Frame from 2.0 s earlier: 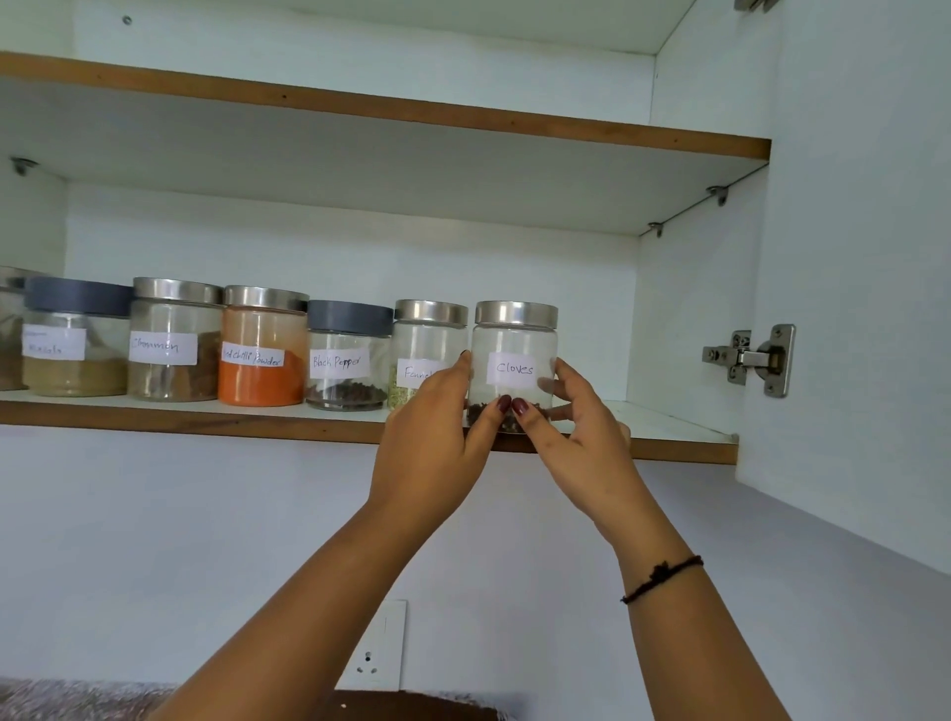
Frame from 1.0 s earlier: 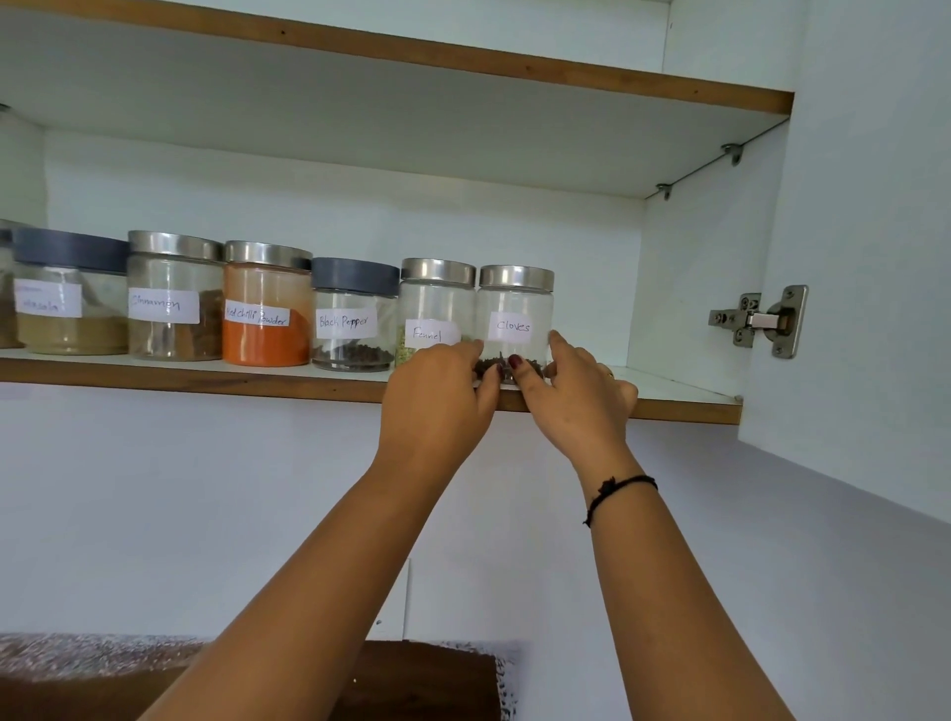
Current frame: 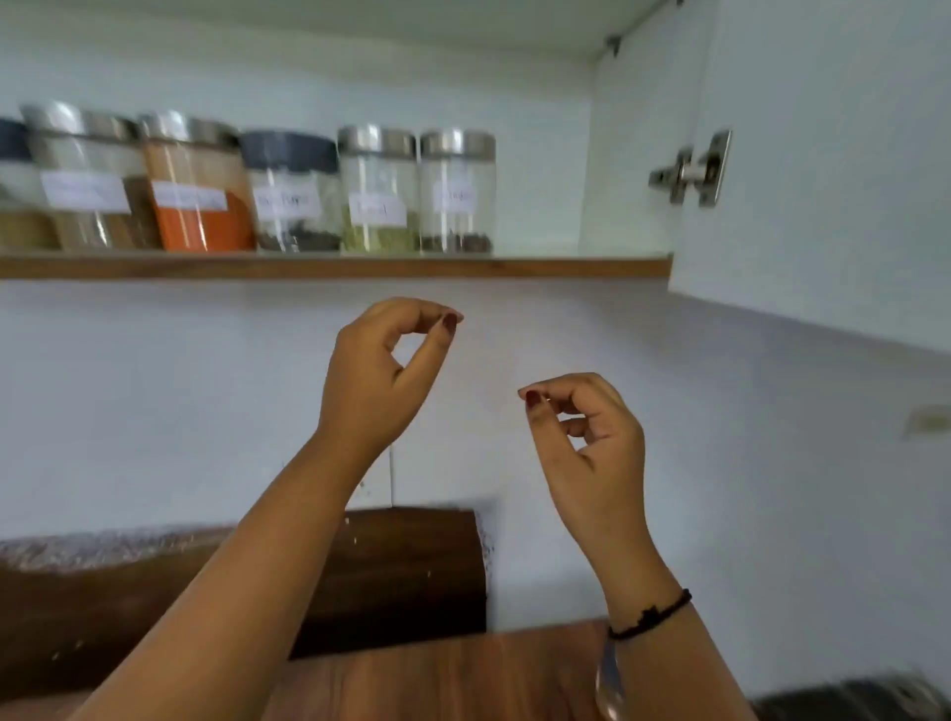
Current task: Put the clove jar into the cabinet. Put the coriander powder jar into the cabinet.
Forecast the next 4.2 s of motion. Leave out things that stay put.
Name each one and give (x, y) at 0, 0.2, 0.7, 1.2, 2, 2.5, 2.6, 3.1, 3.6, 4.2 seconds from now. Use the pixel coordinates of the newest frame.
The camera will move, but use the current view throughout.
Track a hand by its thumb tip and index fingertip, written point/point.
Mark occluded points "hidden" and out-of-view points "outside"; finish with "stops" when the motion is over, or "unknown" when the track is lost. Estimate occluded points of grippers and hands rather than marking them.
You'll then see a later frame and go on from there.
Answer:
grey-lidded coriander powder jar: (609, 681) (609, 681) (609, 681) (609, 681) (627, 668) (610, 720) outside outside outside (218, 651)
left hand: (442, 318)/(453, 314) (457, 467)/(473, 458) (533, 619)/(536, 584) (602, 673)/(584, 644) (639, 690)/(607, 643) outside/(583, 677) outside/(576, 689) outside outside (200, 611)/(269, 551)
right hand: (533, 401)/(523, 394) (556, 495)/(549, 490) (623, 633)/(618, 619) (621, 704)/(658, 649) (614, 693)/(653, 647) outside/(637, 693) outside/(633, 710) outside outside outside/(343, 588)

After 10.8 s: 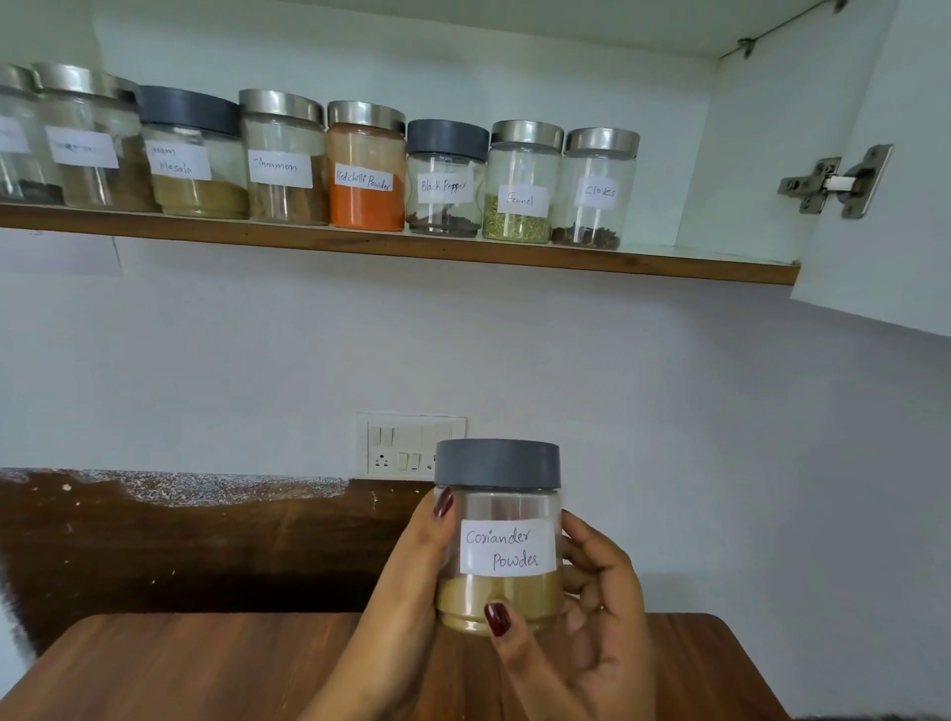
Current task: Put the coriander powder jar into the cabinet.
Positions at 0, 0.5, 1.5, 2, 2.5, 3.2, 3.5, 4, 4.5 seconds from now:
steel-lidded clove jar: (594, 189) (594, 189) (594, 189) (594, 189) (594, 189) (599, 191) (616, 193) (658, 195) (665, 188)
grey-lidded coriander powder jar: (499, 537) (578, 469) (715, 177) (702, 193) (754, 201) (768, 189) stops
left hand: (483, 559)/(497, 515) (532, 424)/(542, 409) (678, 163)/(629, 148) (676, 193)/(641, 166) (724, 219)/(697, 187) (581, 140)/(571, 121) (600, 146)/(591, 139) (646, 137)/(626, 119) (584, 144)/(523, 160)
right hand: (476, 626)/(551, 507) (538, 596)/(619, 455) (654, 224)/(727, 172) (653, 226)/(716, 192) (710, 229)/(742, 222) (579, 219)/(627, 217) (594, 222)/(630, 222) (636, 218)/(678, 216) (639, 207)/(689, 184)

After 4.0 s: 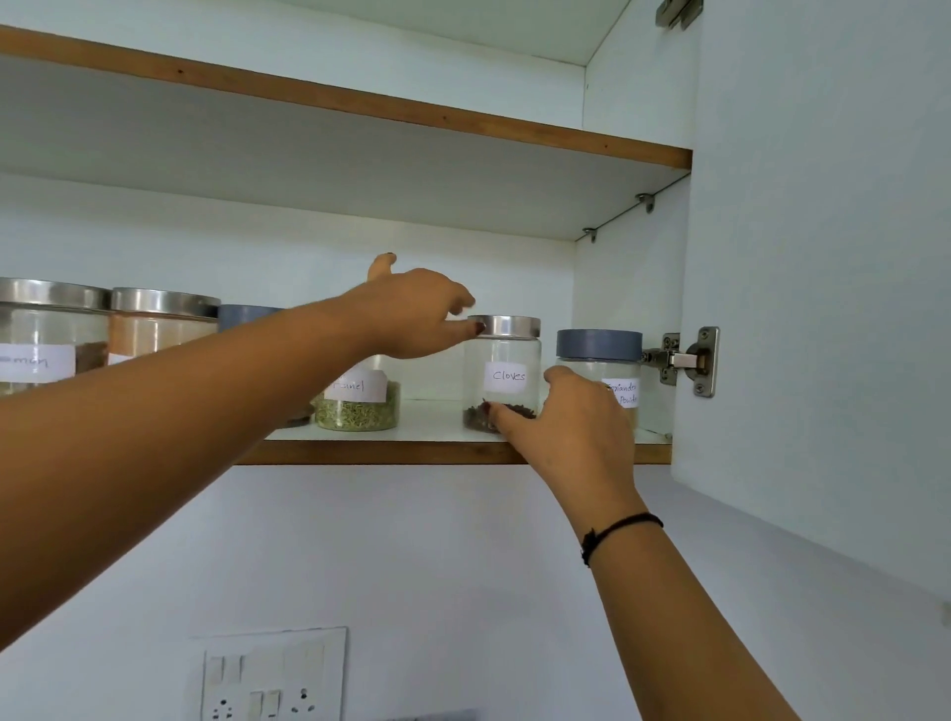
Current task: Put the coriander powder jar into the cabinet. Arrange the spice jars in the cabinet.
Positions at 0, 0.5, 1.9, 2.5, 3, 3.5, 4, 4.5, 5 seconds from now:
steel-lidded clove jar: (502, 375) (499, 373) (291, 341) stops
steel-lidded fennel jar: (360, 384) (373, 370) (394, 377) stops
left hand: (486, 316)/(473, 296) (413, 326)/(367, 335) outside outside outside outside outside outside outside
right hand: (486, 398)/(534, 392) (479, 391)/(533, 362) outside outside outside outside outside outside outside

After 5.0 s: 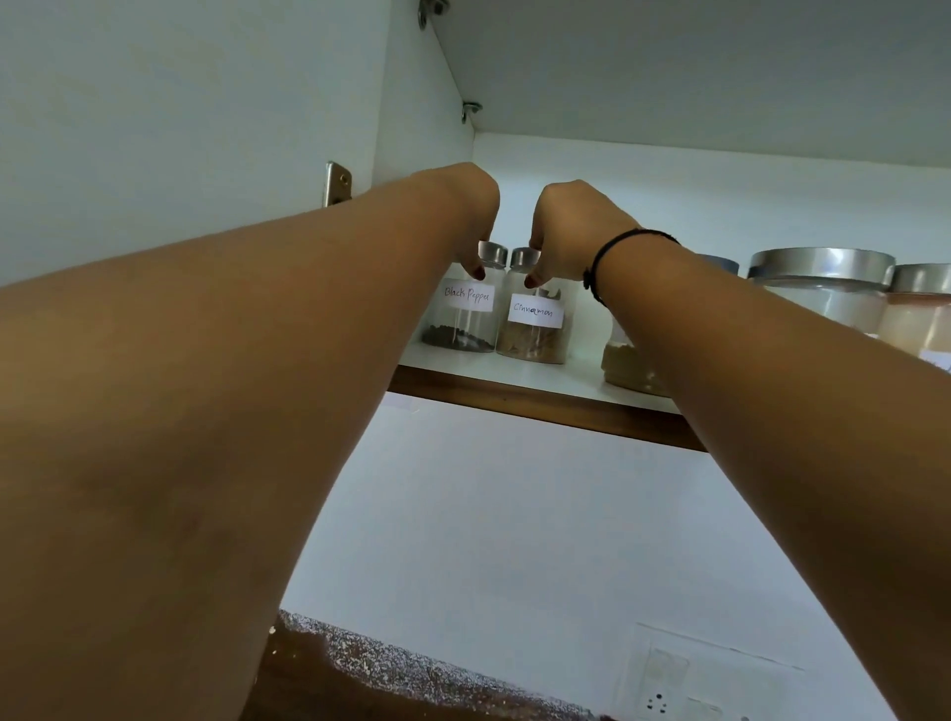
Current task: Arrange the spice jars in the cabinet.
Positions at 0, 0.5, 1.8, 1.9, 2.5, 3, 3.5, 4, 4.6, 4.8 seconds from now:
steel-lidded cinnamon jar: (820, 288) (820, 288) (820, 288) (820, 288) (820, 288) (810, 341) (780, 338) (731, 335) (693, 331) (688, 332)
grey-lidded garam masala jar: (636, 354) (636, 354) (636, 354) (636, 354) (664, 333) (636, 329) (642, 328) (635, 327) (621, 324) (622, 323)
steel-lidded cinnamon jar: (536, 306) (538, 309) (548, 306) (564, 304) stops
steel-lidded black pepper jar: (465, 297) (475, 299) (481, 299) (492, 274) stops
left hand: (481, 273)/(459, 244) (490, 275)/(472, 250) (492, 270)/(485, 235) (492, 247)/(504, 215) (705, 285)/(702, 259) (689, 274)/(646, 275) (658, 291)/(645, 284) (648, 295)/(632, 287) (634, 293)/(620, 283) (631, 294)/(619, 282)
right hand: (524, 284)/(542, 251) (533, 285)/(544, 258) (543, 254)/(550, 244) (558, 225)/(568, 222) (831, 226)/(838, 235) (843, 271)/(803, 249) (796, 301)/(780, 264) (735, 284)/(736, 260) (693, 288)/(701, 270) (693, 297)/(712, 291)

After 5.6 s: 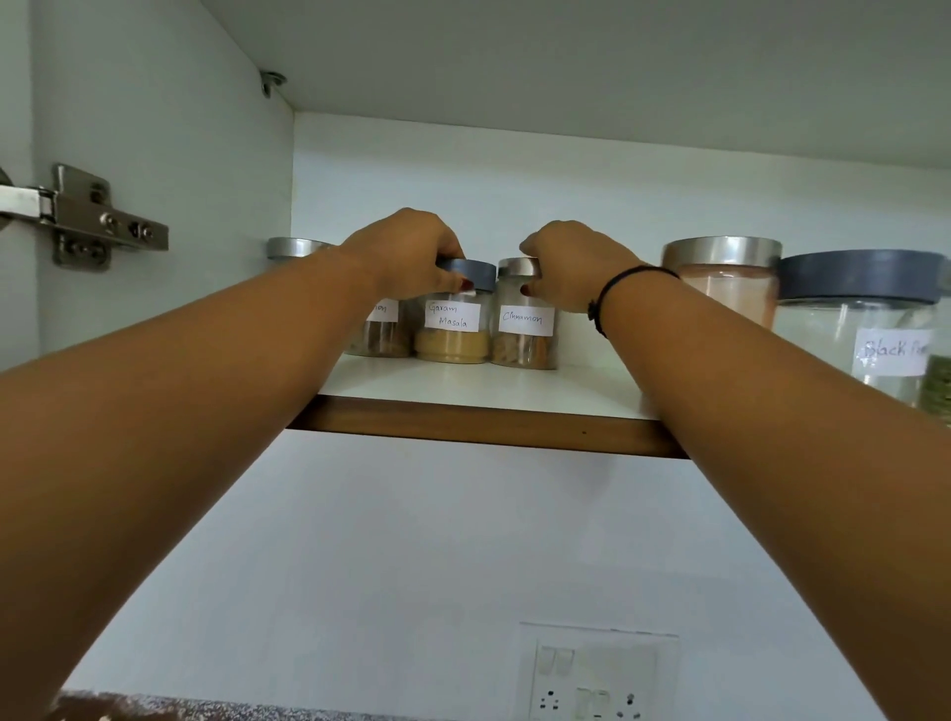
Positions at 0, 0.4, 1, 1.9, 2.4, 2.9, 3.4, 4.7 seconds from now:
grey-lidded black pepper jar: (857, 327) (857, 327) (857, 327) (840, 339) (781, 337) (725, 334) (701, 333) (687, 331)
red chilli powder jar: (721, 290) (721, 290) (721, 290) (745, 323) (694, 323) (654, 324) (636, 323) (630, 324)
grey-lidded garam masala jar: (455, 312) (480, 278) stops
left hand: (462, 280)/(454, 271) (521, 217)/(500, 187) (782, 245)/(749, 205) (725, 256)/(719, 237) (677, 268)/(679, 250) (644, 275)/(647, 261) (631, 277)/(635, 264) (628, 275)/(629, 262)
right hand: (526, 281)/(546, 275) (548, 216)/(546, 210) (894, 227)/(883, 243) (837, 275)/(822, 265) (774, 280)/(769, 274) (720, 286)/(716, 282) (695, 287)/(693, 279) (719, 290)/(689, 289)

